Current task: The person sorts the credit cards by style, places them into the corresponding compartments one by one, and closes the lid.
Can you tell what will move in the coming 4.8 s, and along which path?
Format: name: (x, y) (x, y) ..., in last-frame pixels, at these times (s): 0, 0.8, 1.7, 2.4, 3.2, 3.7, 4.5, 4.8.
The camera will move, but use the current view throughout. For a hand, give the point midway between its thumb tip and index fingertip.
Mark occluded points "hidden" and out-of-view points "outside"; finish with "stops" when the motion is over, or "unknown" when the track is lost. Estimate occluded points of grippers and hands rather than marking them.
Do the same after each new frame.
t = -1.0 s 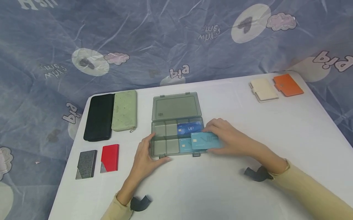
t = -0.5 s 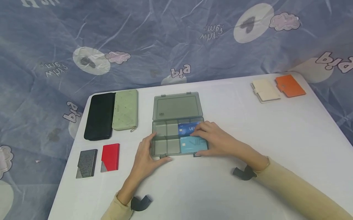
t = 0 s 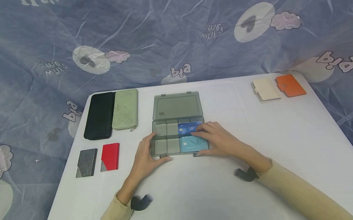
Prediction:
translucent gray-green compartment box with hinged lid: (178, 126) (179, 127) (178, 124) (179, 130) (180, 138) (180, 140) (180, 132) (181, 131)
left hand: (166, 145) (155, 121) (156, 114) (151, 118) (157, 127) (160, 132) (163, 136) (164, 140)
right hand: (198, 145) (206, 114) (205, 108) (211, 109) (207, 124) (208, 131) (207, 135) (207, 141)

